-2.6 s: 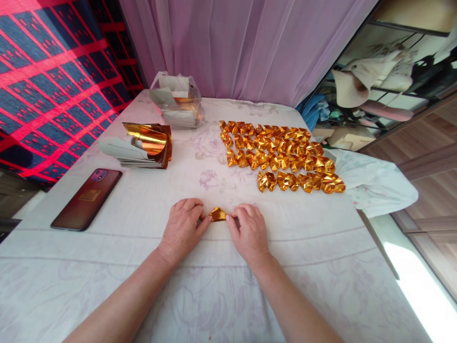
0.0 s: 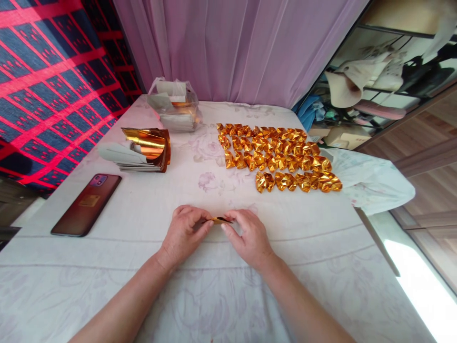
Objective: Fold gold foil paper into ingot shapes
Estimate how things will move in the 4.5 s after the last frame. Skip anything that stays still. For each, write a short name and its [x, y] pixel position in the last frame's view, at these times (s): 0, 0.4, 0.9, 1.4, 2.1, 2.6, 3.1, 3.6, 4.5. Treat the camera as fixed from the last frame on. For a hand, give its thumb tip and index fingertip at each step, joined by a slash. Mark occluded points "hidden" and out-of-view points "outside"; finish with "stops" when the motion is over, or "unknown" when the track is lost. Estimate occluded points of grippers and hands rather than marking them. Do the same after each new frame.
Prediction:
gold foil paper piece: [219, 220] [211, 213] [210, 213] [207, 217] [210, 217] [213, 218] [210, 212] [208, 215] [203, 216]
left hand: [210, 221]/[210, 223] [207, 216]/[209, 215] [203, 214]/[206, 218] [207, 217]/[208, 221] [207, 217]/[208, 223] [205, 218]/[204, 227] [201, 214]/[201, 221] [204, 214]/[204, 218] [200, 208]/[199, 217]
right hand: [224, 223]/[223, 218] [215, 213]/[213, 218] [213, 214]/[212, 215] [212, 214]/[211, 219] [213, 214]/[213, 219] [215, 210]/[212, 220] [213, 211]/[213, 215] [212, 215]/[210, 221] [211, 216]/[214, 226]

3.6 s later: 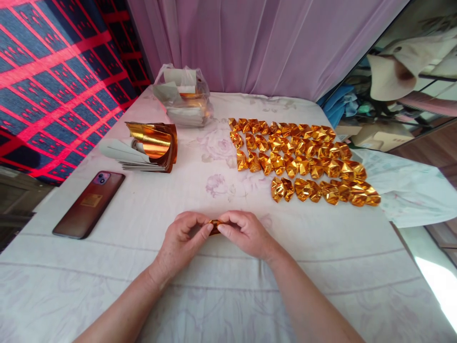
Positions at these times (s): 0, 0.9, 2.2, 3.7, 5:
gold foil paper piece: [216, 226] [210, 227] [212, 228] [211, 244] [208, 218]
left hand: [211, 225]/[211, 229] [207, 219]/[206, 227] [208, 221]/[207, 230] [209, 225]/[207, 234] [208, 219]/[206, 219]
right hand: [220, 227]/[217, 232] [219, 227]/[222, 238] [215, 227]/[218, 235] [214, 232]/[226, 245] [217, 231]/[217, 237]

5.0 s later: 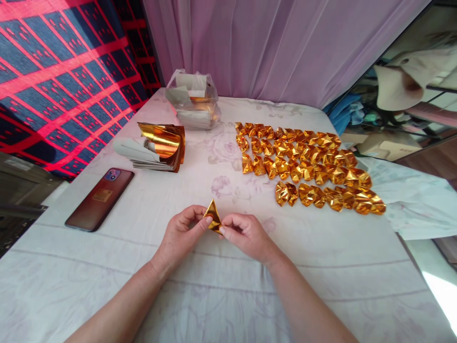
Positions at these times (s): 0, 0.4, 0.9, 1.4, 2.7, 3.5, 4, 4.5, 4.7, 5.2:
left hand: [214, 218]/[211, 218] [213, 219]/[212, 225] [216, 225]/[215, 225] [210, 219]/[208, 221] [206, 216]/[208, 213] [207, 220]/[210, 210] [203, 219]/[207, 209] [208, 216]/[206, 213] [207, 218]/[206, 217] [204, 217]/[202, 219]
right hand: [221, 230]/[222, 237] [222, 227]/[218, 226] [231, 214]/[232, 216] [224, 222]/[227, 222] [227, 218]/[225, 214] [225, 217]/[224, 213] [223, 220]/[218, 216] [226, 220]/[219, 216] [228, 219]/[223, 214] [229, 219]/[229, 227]

